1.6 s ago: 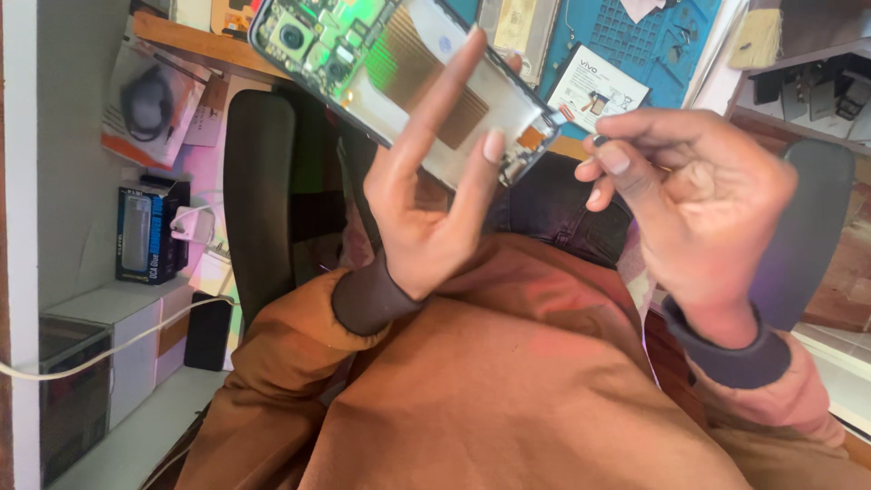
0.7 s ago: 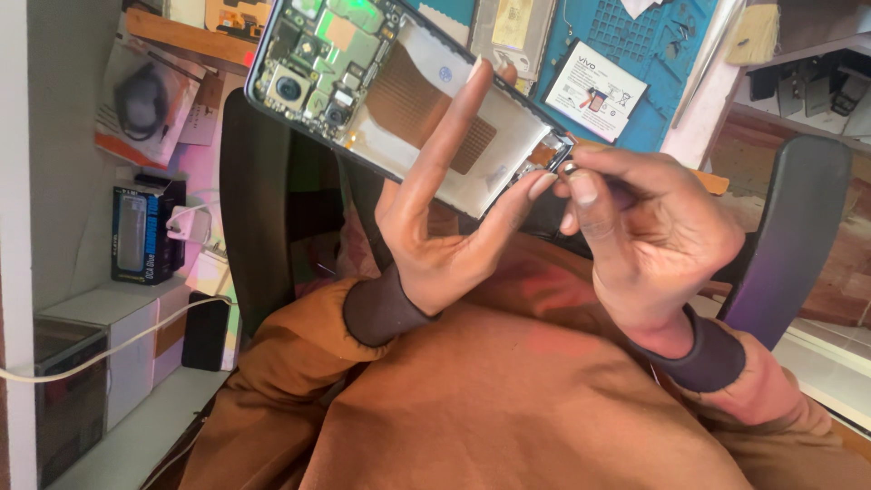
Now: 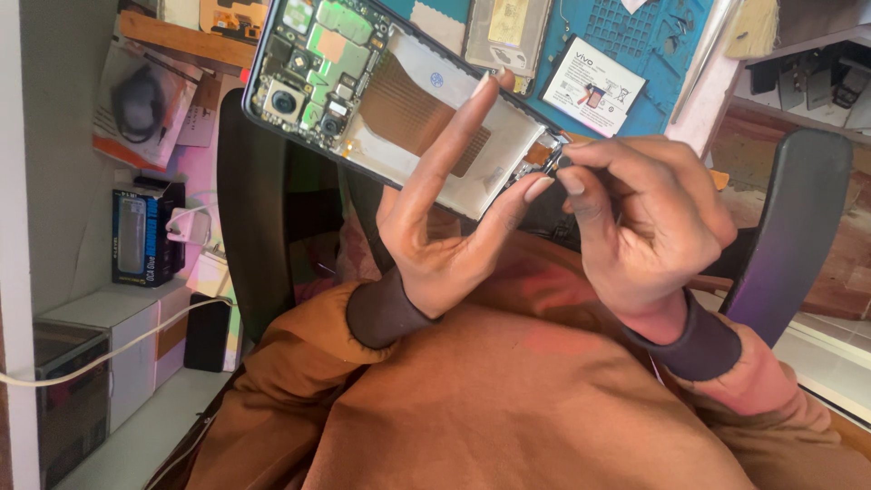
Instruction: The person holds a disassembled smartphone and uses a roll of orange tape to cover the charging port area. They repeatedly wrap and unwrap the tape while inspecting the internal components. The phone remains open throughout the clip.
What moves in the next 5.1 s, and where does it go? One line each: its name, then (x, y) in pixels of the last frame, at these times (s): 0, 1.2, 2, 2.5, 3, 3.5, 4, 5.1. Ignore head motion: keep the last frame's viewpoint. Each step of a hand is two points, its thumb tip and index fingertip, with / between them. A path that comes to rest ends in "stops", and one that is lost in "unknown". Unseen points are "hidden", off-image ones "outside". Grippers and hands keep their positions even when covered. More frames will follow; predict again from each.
disassembled smartphone: (406, 103) (430, 98) (446, 85) (449, 84) (434, 87) (428, 94) (421, 101) (449, 148)
tiny black phone component: (561, 163) (543, 161) hidden hidden hidden hidden hidden hidden
left hand: (539, 180)/(487, 75) (532, 172)/(513, 97) (525, 172)/(504, 83) (523, 176)/(494, 79) (520, 170)/(479, 80) (519, 175)/(483, 84) (523, 175)/(483, 93) (536, 182)/(532, 114)
right hand: (569, 168)/(587, 148) (600, 155)/(568, 140) (561, 144)/(569, 125) (563, 149)/(559, 138) (553, 137)/(558, 122) (549, 134)/(560, 124) (566, 145)/(596, 93) (584, 155)/(562, 154)

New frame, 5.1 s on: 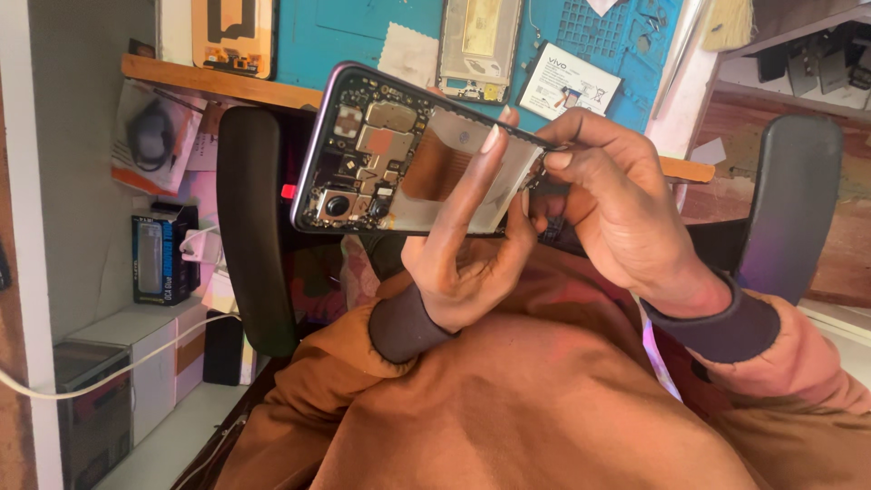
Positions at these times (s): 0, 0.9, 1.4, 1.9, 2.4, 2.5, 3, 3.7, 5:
disassembled smartphone: (429, 158) (419, 150) (422, 157) (408, 121) (411, 115) (410, 115) (404, 107) (410, 108) (442, 110)
left hand: (512, 184)/(494, 122) (516, 187)/(476, 123) (519, 186)/(476, 124) (509, 171)/(466, 118) (518, 172)/(450, 107) (519, 175)/(445, 106) (497, 161)/(350, 104) (473, 172)/(303, 71) (458, 202)/(366, 52)
right hand: (560, 155)/(539, 155) (551, 158)/(526, 152) (555, 164)/(534, 152) (548, 173)/(527, 144) (542, 186)/(528, 137) (542, 188)/(527, 139) (536, 182)/(509, 147) outside (538, 184)/(517, 144)

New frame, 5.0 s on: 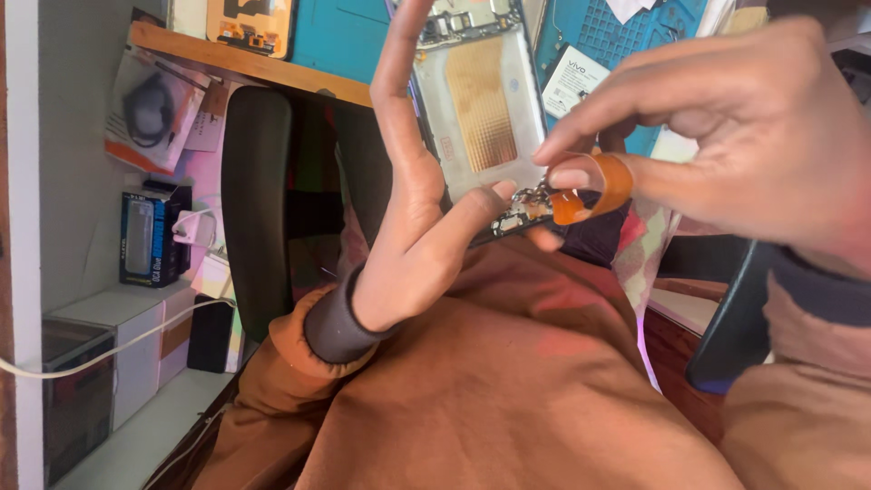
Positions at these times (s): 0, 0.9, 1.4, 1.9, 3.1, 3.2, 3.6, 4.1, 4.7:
disassembled smartphone: (476, 95) (492, 103) (499, 108) (498, 104) (510, 110) (513, 110) (472, 105) (460, 97) (480, 90)
curled orange flex strip: (602, 185) (570, 206) (558, 219) (553, 227) (551, 233) (553, 232) (530, 221) (526, 210) (531, 212)
left hand: (485, 191)/(403, 30) (490, 172)/(400, 24) (500, 163)/(415, 26) (497, 164)/(416, 25) (518, 237)/(420, 40) (531, 229)/(420, 30) (512, 220)/(379, 25) (497, 211)/(349, 45) (492, 208)/(359, 47)
right hand: (570, 176)/(551, 134) (602, 171)/(534, 160) (588, 195)/(532, 178) (581, 196)/(529, 184) (579, 202)/(545, 175) (580, 206)/(542, 169) (553, 187)/(531, 92) (541, 200)/(534, 78) (550, 191)/(531, 139)

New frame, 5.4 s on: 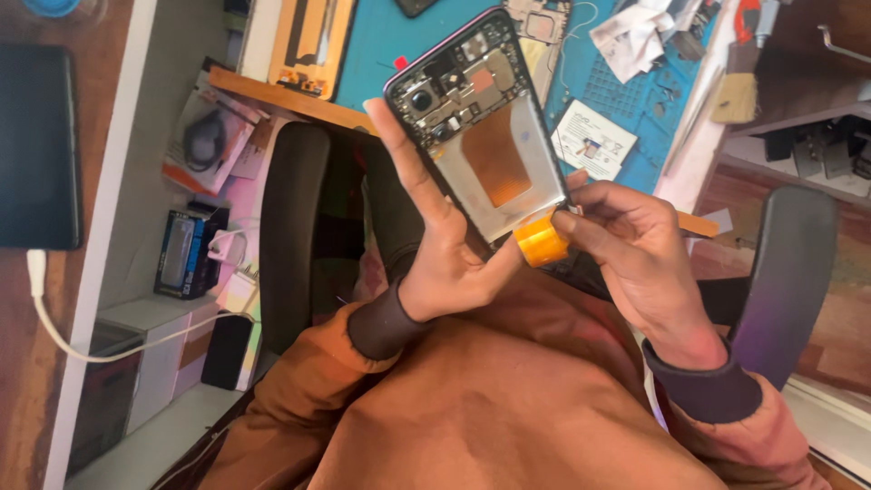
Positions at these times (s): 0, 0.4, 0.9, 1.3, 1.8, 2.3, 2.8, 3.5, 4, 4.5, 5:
disassembled smartphone: (487, 139) (493, 156) (504, 174) (476, 129) (483, 124) (490, 124) (536, 123) (566, 109) (578, 107) (575, 103) (578, 98)
curled orange flex strip: (540, 241) (546, 249) (540, 238) (522, 216) (525, 206) (530, 209) (572, 175) (592, 158) (603, 158) (600, 152) (600, 146)
black smartphone: (30, 147) (30, 147) (30, 147) (30, 147) (30, 147) (30, 147) (30, 147) (54, 153) (322, 157) (375, 210) (411, 202)
white charging cable: (120, 357) (120, 357) (120, 357) (120, 357) (120, 357) (120, 357) (120, 357) (227, 328) (317, 304) (356, 337) (389, 365)
left hand: (531, 225)/(378, 129) (519, 235)/(381, 159) (531, 233)/(406, 156) (523, 212)/(401, 118) (521, 201)/(407, 85) (524, 210)/(406, 80) (332, 155)/(302, 107) (125, 187)/(34, 153) (358, 232)/(309, 99) (420, 262)/(360, 145) (431, 250)/(405, 130)
right hand: (570, 223)/(565, 201) (564, 227)/(561, 196) (561, 221)/(561, 198) (583, 210)/(593, 167) (561, 220)/(574, 157) (559, 221)/(551, 162) (599, 198)/(585, 149) (616, 185)/(604, 139) (626, 185)/(618, 137) (624, 178)/(619, 133) (627, 174)/(618, 130)

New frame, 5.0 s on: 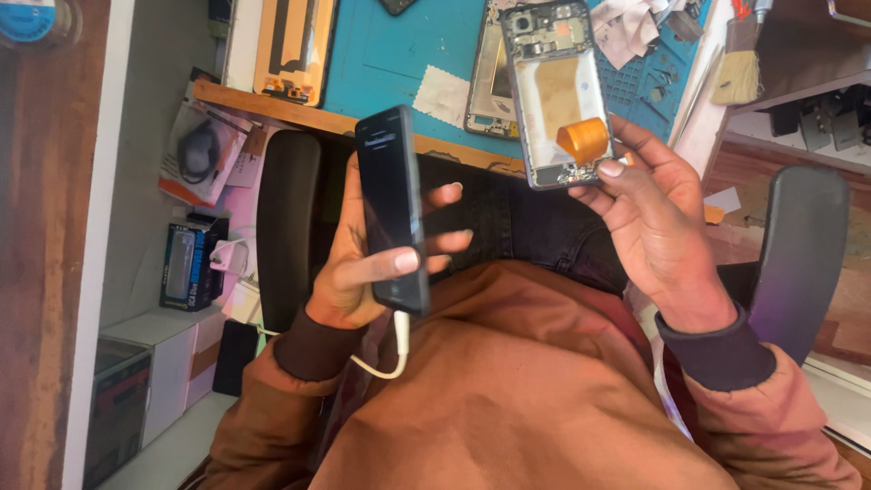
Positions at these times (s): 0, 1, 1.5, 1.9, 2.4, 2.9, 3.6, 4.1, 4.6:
black smartphone: (393, 211) (423, 225) (412, 221) (405, 218) (427, 214) (186, 174) hidden hidden (78, 206)
white charging cable: (384, 376) (271, 333) (411, 345) (393, 346) (433, 382) (288, 327) hidden hidden (152, 376)
left hand: (416, 259)/(383, 138) (459, 304)/(341, 141) (448, 287)/(317, 135) (433, 273)/(309, 120) (487, 305)/(334, 144) (291, 232)/(103, 135) unknown

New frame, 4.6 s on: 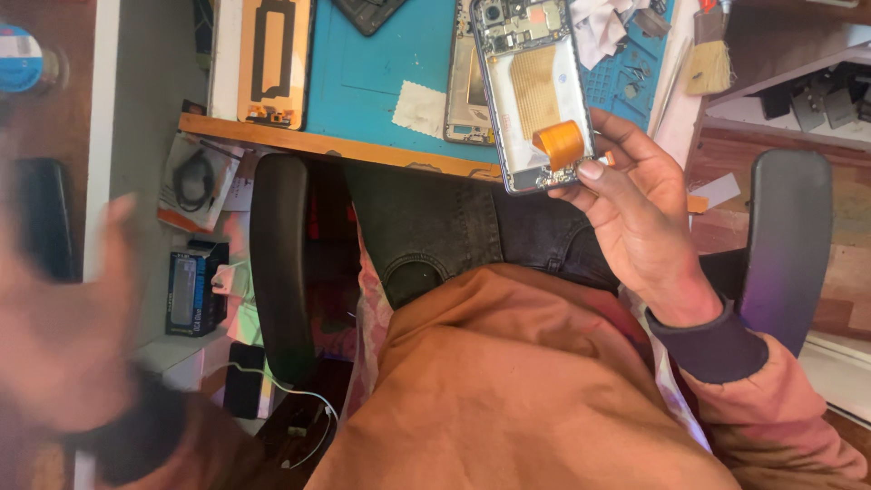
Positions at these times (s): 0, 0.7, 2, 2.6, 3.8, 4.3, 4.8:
disassembled smartphone: (533, 88) (518, 94) (512, 101) (515, 101) (523, 97) (506, 95) (517, 100)
curled orange flex strip: (559, 143) (532, 163) (538, 171) (541, 174) (546, 169) (539, 162) (564, 155)
left hand: (154, 235)/(146, 226) (529, 231)/(524, 197) (520, 186)/(526, 156) (516, 180)/(519, 161) (521, 178)/(532, 144) (517, 172)/(508, 107) (524, 187)/(520, 123)
right hand: (590, 166)/(581, 114) (570, 214)/(584, 134) (574, 192)/(574, 127) (575, 185)/(573, 125) (576, 184)/(577, 118) (548, 189)/(575, 140) (580, 187)/(568, 168)

